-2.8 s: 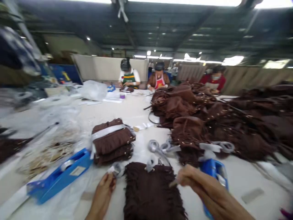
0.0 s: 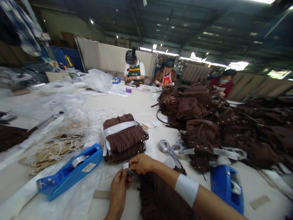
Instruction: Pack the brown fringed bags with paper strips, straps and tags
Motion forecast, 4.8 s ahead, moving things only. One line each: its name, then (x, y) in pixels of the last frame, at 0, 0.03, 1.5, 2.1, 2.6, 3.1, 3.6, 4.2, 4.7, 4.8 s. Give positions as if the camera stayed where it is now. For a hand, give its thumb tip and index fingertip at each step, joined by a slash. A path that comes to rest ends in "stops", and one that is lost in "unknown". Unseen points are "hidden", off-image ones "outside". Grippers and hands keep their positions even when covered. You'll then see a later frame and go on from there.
coiled strap in plastic sleeve: (129, 169) (129, 169) (124, 169) stops
white paper strip: hidden hidden (125, 183) (120, 175) (121, 177) (125, 175) (128, 168) (130, 168) (127, 172) (126, 174)
left hand: (127, 170)/(130, 173) (127, 170)/(130, 173) (124, 171)/(123, 175) (125, 172)/(123, 178) (123, 169)/(123, 175) stops
right hand: (133, 168)/(130, 171) (133, 168)/(130, 172) (128, 173)/(130, 169) (127, 173)/(127, 165) (129, 174)/(125, 173) (129, 177)/(127, 171) (131, 168)/(129, 166) (137, 166)/(134, 167) (132, 172)/(130, 170) (133, 179)/(128, 172)

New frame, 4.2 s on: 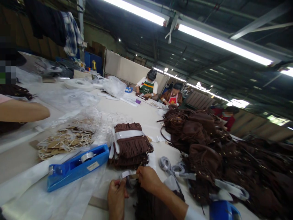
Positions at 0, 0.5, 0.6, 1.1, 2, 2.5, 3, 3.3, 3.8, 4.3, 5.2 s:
white paper strip: (133, 177) (129, 181) (129, 182) (125, 187) (124, 181) (123, 181) (123, 181) (121, 182) (120, 182) (120, 180) (124, 179)
left hand: (126, 176)/(123, 183) (126, 176)/(122, 183) (126, 176)/(122, 182) (125, 177)/(122, 181) (125, 183)/(123, 183) (121, 181)/(120, 186) (126, 180)/(122, 185) (124, 179)/(120, 186) (124, 178)/(119, 184) (123, 177)/(118, 184) (123, 180)/(122, 182)
right hand: (141, 177)/(136, 177) (135, 182)/(132, 179) (135, 190)/(131, 181) (129, 186)/(128, 182) (128, 183)/(129, 173) (126, 185)/(127, 174) (127, 184)/(127, 171) (125, 191)/(125, 171) (125, 185)/(124, 173) (126, 182)/(125, 172) (129, 180)/(127, 172)

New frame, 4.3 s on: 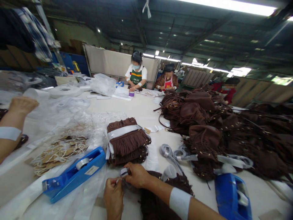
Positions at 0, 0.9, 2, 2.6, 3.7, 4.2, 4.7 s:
coiled strap in plastic sleeve: (125, 173) (127, 173) (127, 175) (126, 175) (127, 176) (127, 174) (126, 179)
white paper strip: (120, 178) (124, 176) (126, 176) hidden hidden hidden hidden
left hand: (121, 175)/(119, 182) (122, 178)/(123, 179) (126, 176)/(124, 177) (126, 174)/(128, 176) (126, 175)/(129, 180) stops
right hand: (127, 178)/(125, 169) (129, 176)/(127, 168) (131, 177)/(128, 170) (132, 174)/(127, 174) (131, 176)/(129, 178) (125, 189)/(127, 188) (131, 186)/(129, 186)

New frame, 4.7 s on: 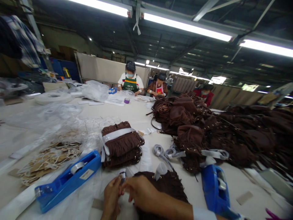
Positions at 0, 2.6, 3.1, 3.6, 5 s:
right hand: (127, 184)/(125, 184) (241, 216)/outside unknown

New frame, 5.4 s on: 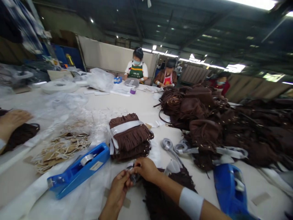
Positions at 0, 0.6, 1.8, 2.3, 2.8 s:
coiled strap in plastic sleeve: (133, 174) (132, 173) (139, 166) hidden hidden
left hand: (131, 171)/(130, 172) (136, 174)/(133, 172) (144, 165)/(133, 159) unknown
right hand: (131, 169)/(135, 170) (133, 174)/(135, 177) (168, 160)/(163, 160) (166, 169)/(161, 167) (168, 168)/(164, 170)

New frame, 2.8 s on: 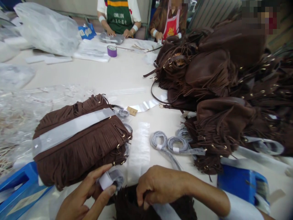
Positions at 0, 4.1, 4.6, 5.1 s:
brown fringed bag: (153, 207) (186, 170) (186, 170) (190, 169)

